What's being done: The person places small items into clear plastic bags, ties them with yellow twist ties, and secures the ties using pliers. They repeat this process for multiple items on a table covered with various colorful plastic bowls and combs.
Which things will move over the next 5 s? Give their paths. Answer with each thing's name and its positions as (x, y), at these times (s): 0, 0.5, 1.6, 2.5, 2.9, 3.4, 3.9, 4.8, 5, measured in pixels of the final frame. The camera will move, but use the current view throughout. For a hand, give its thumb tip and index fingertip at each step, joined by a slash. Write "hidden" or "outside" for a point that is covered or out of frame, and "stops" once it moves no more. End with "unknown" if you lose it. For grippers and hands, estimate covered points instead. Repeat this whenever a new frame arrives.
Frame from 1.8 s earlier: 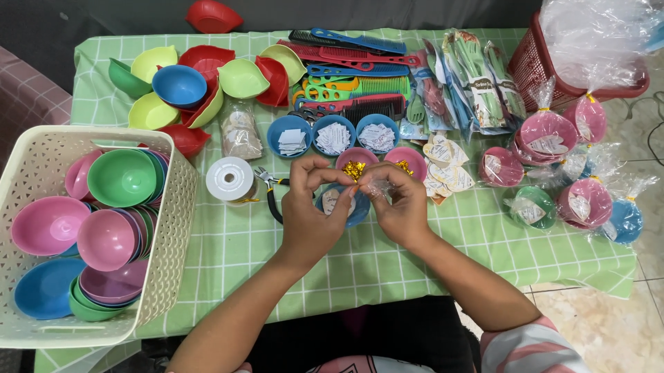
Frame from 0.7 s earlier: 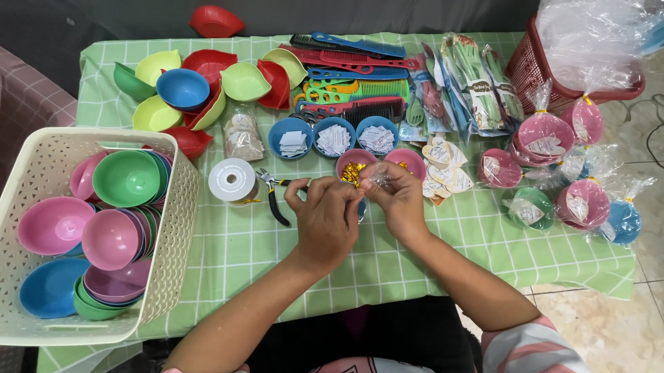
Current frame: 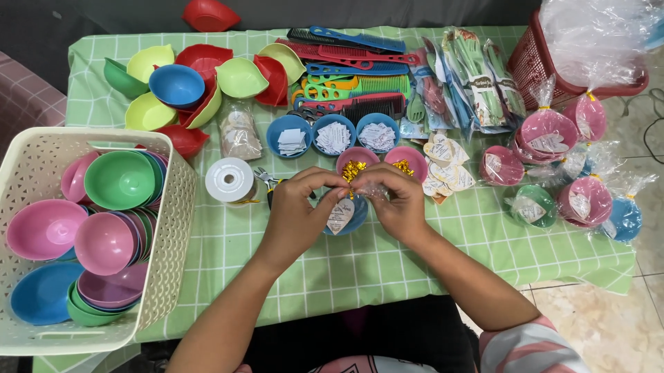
blue bowl in tied clear bag: (343, 213) (350, 231) (368, 229) (373, 224) (369, 224) (366, 225) (375, 220) (399, 213) (467, 208)
left hand: (343, 189)/(350, 187) (351, 214)/(353, 198) (362, 202)/(357, 187) (361, 193)/(357, 192) (355, 186)/(354, 192) (352, 181)/(358, 186) (351, 182)/(354, 185) (357, 188)/(360, 186) (375, 205)/(376, 174)
right hand: (355, 185)/(353, 187) (353, 199)/(351, 204) (359, 204)/(361, 197) (361, 205)/(366, 184) (357, 200)/(360, 175) (359, 194)/(366, 158) (366, 186)/(365, 153) (374, 240)/(396, 183) (431, 233)/(454, 181)

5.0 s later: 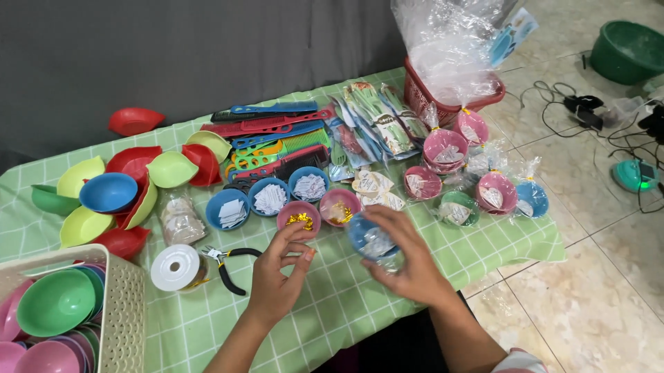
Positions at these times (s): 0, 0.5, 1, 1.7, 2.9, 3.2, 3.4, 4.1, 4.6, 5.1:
blue bowl in tied clear bag: (372, 237) (518, 182) (509, 186) stops
clear plastic bag: hidden hidden hidden hidden hidden (470, 14) (453, 21) (310, 252) (321, 265) (319, 274)
left hand: (311, 253)/(305, 225) (318, 256)/(319, 237) (313, 253)/(315, 238) (310, 250)/(314, 234) (304, 249)/(307, 235) (303, 247)/(305, 236) (298, 246)/(300, 231) (294, 247)/(288, 235) (288, 244)/(269, 214) (294, 245)/(286, 226)
right hand: (364, 264)/(366, 214) (495, 193)/(512, 167) (477, 217)/(515, 168) (503, 84)/(498, 80) (471, 28)/(480, 1) (470, 12)/(456, 4) (467, 5)/(464, 1) (307, 212)/(304, 183) (310, 220)/(307, 210) (307, 230)/(306, 228)

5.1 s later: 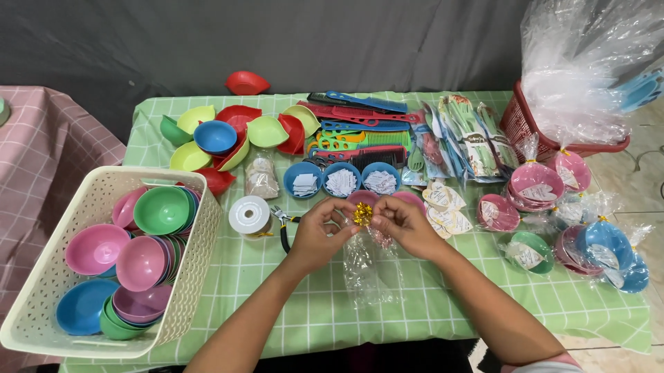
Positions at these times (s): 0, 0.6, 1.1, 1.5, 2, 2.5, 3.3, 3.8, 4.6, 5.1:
clear plastic bag: (372, 263) (383, 281) (395, 290) (365, 281) (361, 276) (365, 278) (376, 264) (379, 253) (388, 245) (381, 245)
small pink bowl: (140, 262) (140, 262) (140, 262) (140, 262) (140, 262) (139, 270) (347, 192) (362, 197) (371, 202) (375, 205)
left hand: (359, 228)/(356, 209) (363, 243)/(364, 225) (356, 243)/(354, 248) (352, 232)/(350, 235) (301, 226)/(306, 222) (133, 263)/(131, 262) (332, 193)/(349, 163) (349, 205)/(347, 172) (358, 208)/(355, 179) (361, 207)/(360, 182)
right hand: (373, 219)/(372, 217) (373, 226)/(378, 236) (378, 234)/(380, 237) (380, 240)/(380, 243) (381, 226)/(378, 239) (384, 228)/(388, 241) (385, 226)/(379, 232) (385, 207)/(378, 186) (393, 197)/(383, 175) (398, 194)/(390, 183)

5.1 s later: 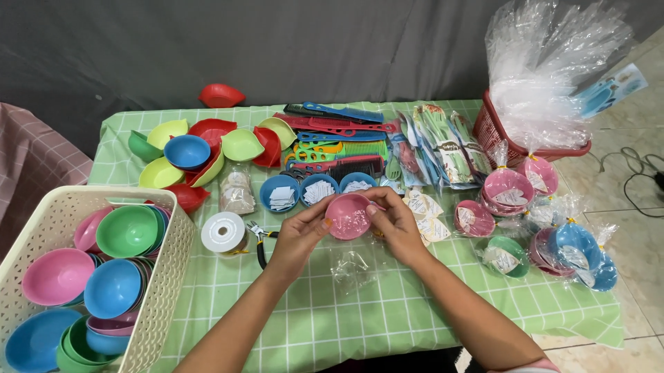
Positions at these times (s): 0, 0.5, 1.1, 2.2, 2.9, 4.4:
clear plastic bag: (355, 257) (362, 260) (358, 265) (360, 272) (362, 272) (347, 269)
small pink bowl: (349, 217) (348, 219) (350, 222) (357, 229) (354, 229) (341, 226)
heart-shaped paper tag: hidden (411, 205) (412, 203) (362, 211) (350, 224) (338, 220)
left hand: (334, 219)/(333, 194) (329, 218)/(334, 194) (333, 219)/(339, 199) (342, 225)/(347, 203) (340, 224)/(345, 202) (320, 206)/(333, 200)
right hand: (370, 205)/(362, 193) (387, 190)/(380, 182) (413, 212)/(407, 193) (369, 208)/(374, 204) (359, 216)/(353, 215) (362, 217)/(352, 197)

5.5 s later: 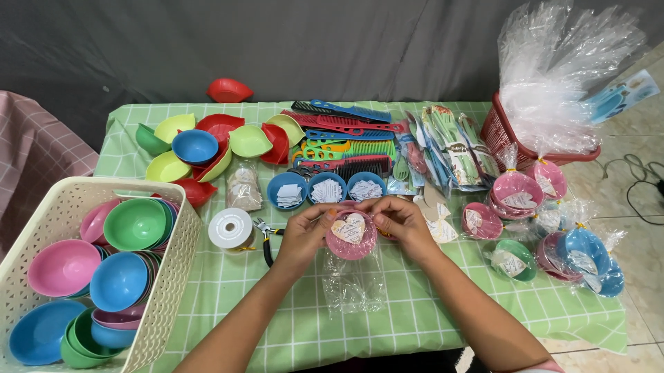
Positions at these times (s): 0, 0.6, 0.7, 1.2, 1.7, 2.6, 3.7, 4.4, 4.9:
clear plastic bag: (354, 271) (365, 274) (362, 275) (353, 270) (345, 258) (370, 220) stops
small pink bowl: (351, 234) (358, 235) (357, 237) (352, 258) (344, 266) (349, 227) (346, 217) (347, 217) (346, 224)
heart-shaped paper tag: (349, 229) (356, 231) (356, 233) (352, 253) (344, 259) (350, 225) (348, 215) (347, 215) (345, 220)
left hand: (335, 207)/(344, 205) (349, 220)/(348, 213) (345, 219)/(340, 217) (342, 219)/(331, 224) (338, 217)/(330, 207) (368, 253)/(344, 198) (357, 247)/(335, 195) (356, 244)/(338, 196) (356, 248)/(344, 198)
right hand: (370, 216)/(370, 219) (376, 209)/(376, 212) (377, 209)/(375, 214) (370, 212)/(366, 217) (352, 241)/(357, 234) (392, 203)/(393, 205) (379, 205)/(384, 211) stops

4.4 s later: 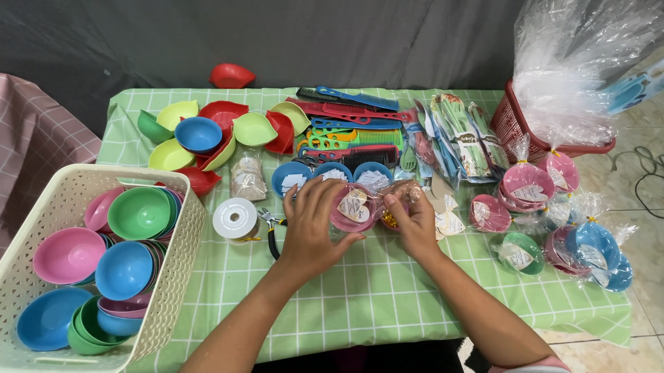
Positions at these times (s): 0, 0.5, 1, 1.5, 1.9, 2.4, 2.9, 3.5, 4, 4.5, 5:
clear plastic bag: (379, 204) (377, 207) (377, 200) (382, 212) (381, 214) (382, 214) (384, 215) (389, 217) (390, 223) stops
small pink bowl: (354, 208) (352, 215) (350, 212) (353, 219) (353, 220) (356, 219) (357, 220) (367, 233) (369, 240) (369, 236) (367, 235)
heart-shaped paper tag: (354, 206) (351, 211) (348, 208) (356, 221) (356, 222) (358, 221) (360, 220) (371, 232) stops
left hand: (362, 235)/(345, 186) (363, 240)/(351, 189) (361, 233)/(346, 186) (362, 247)/(356, 196) (362, 249)/(357, 198) (363, 248)/(359, 197) (366, 248)/(361, 197) (364, 257)/(370, 209) (363, 262)/(369, 211) (365, 260)/(369, 211) (368, 259)/(369, 208)
right hand: (388, 195)/(390, 200) (385, 197)/(387, 200) (411, 182)/(402, 196) (404, 198)/(401, 177) (405, 208)/(394, 193) (396, 196)/(396, 188) (395, 193)/(394, 189) (405, 198)/(401, 195) (409, 200)/(403, 200) stops

